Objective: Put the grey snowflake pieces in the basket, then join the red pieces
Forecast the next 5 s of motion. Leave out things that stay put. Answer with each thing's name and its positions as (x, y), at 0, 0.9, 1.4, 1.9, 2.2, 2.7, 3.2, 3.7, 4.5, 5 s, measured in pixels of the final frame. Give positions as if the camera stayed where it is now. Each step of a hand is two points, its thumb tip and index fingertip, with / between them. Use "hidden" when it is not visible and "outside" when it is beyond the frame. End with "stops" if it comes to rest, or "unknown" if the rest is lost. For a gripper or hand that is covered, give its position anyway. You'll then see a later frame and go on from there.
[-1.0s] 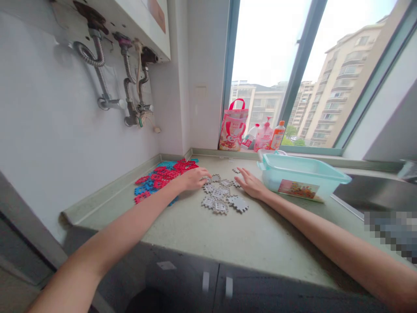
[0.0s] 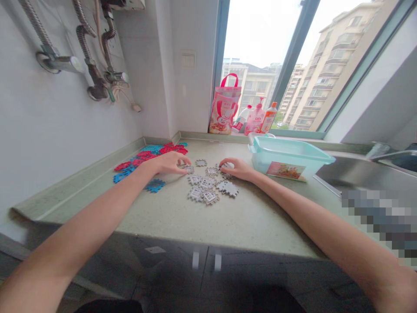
grey snowflake piece stack: (225, 166) (221, 167) (228, 172) (225, 169) (215, 170) (223, 166) (224, 167) (225, 165) (220, 165) (214, 177)
grey snowflake piece stack: (187, 168) (199, 164) (194, 166) (195, 176) (194, 176) (200, 172) (208, 181) (205, 174) (197, 172) (194, 172)
left hand: (186, 172)/(190, 166) (201, 167)/(203, 164) (195, 169)/(196, 164) (191, 185)/(198, 172) (190, 182)/(197, 175) (195, 179)/(203, 169) (207, 190)/(214, 179) (204, 183)/(208, 172) (196, 179)/(197, 169) (193, 178)/(197, 165)
right hand: (222, 169)/(219, 168) (222, 169)/(219, 167) (225, 173)/(226, 170) (224, 172)/(221, 166) (212, 173)/(209, 168) (223, 170)/(218, 164) (222, 171)/(221, 165) (225, 169)/(222, 162) (220, 170)/(216, 163) (218, 183)/(212, 175)

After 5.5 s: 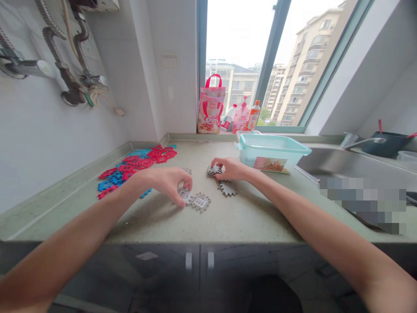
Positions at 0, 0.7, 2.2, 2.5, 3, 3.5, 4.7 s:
grey snowflake piece stack: (214, 171) (214, 170) (199, 169) (199, 169) (199, 172) (256, 127) hidden
grey snowflake piece stack: (185, 187) (183, 172) (194, 178) (193, 176) (193, 177) (196, 177) (199, 175)
grey round snowflake piece: (227, 189) (227, 189) (227, 189) (227, 189) (227, 189) (227, 189) (227, 177)
left hand: (182, 207)/(187, 193) (191, 184)/(193, 171) (194, 185)/(198, 169) (199, 185)/(196, 174) (197, 186)/(200, 170) (195, 185)/(197, 164) (204, 183)/(204, 176)
right hand: (216, 177)/(211, 168) (216, 176)/(211, 168) (201, 176)/(195, 166) (200, 176)/(195, 168) (202, 179)/(196, 170) (251, 131)/(254, 123) (218, 181)/(224, 175)

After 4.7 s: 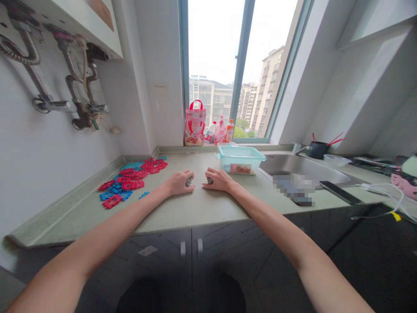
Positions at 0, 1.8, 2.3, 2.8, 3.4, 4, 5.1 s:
red snowflake piece: (112, 202) (112, 202) (112, 202) (112, 202) (112, 202) (94, 224) (185, 188)
red snowflake piece: hidden hidden hidden hidden hidden (113, 203) (164, 193)
left hand: (193, 186)/(193, 181) (195, 162)/(197, 156) unknown
right hand: (203, 185)/(208, 180) (201, 174)/(201, 158) (167, 171)/(172, 162) unknown

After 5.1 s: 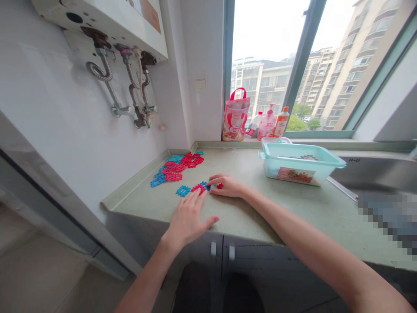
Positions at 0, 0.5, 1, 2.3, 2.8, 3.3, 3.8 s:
red snowflake piece: (220, 186) (223, 186) (209, 187) (220, 181) (220, 183) (221, 184) hidden
red snowflake piece: (198, 189) (206, 196) (205, 188) (204, 180) (201, 183) stops
blue snowflake piece: (183, 190) (189, 183) (167, 185) (167, 185) (167, 185) hidden hidden
bunch of red snowflake pieces: (182, 166) (182, 166) (182, 166) (182, 166) (190, 161) (199, 160) (207, 168)
left hand: (217, 217)/(210, 191) (196, 197)/(200, 185) (169, 188)/(170, 188) (175, 162)/(175, 162) (186, 166)/(188, 168) (202, 161)/(196, 158) (205, 160)/(205, 159)
right hand: (211, 190)/(206, 185) (212, 177)/(206, 175) (205, 192)/(201, 186) (212, 185)/(209, 181) (211, 185)/(208, 179) (210, 186)/(208, 172) (209, 185)/(208, 170)

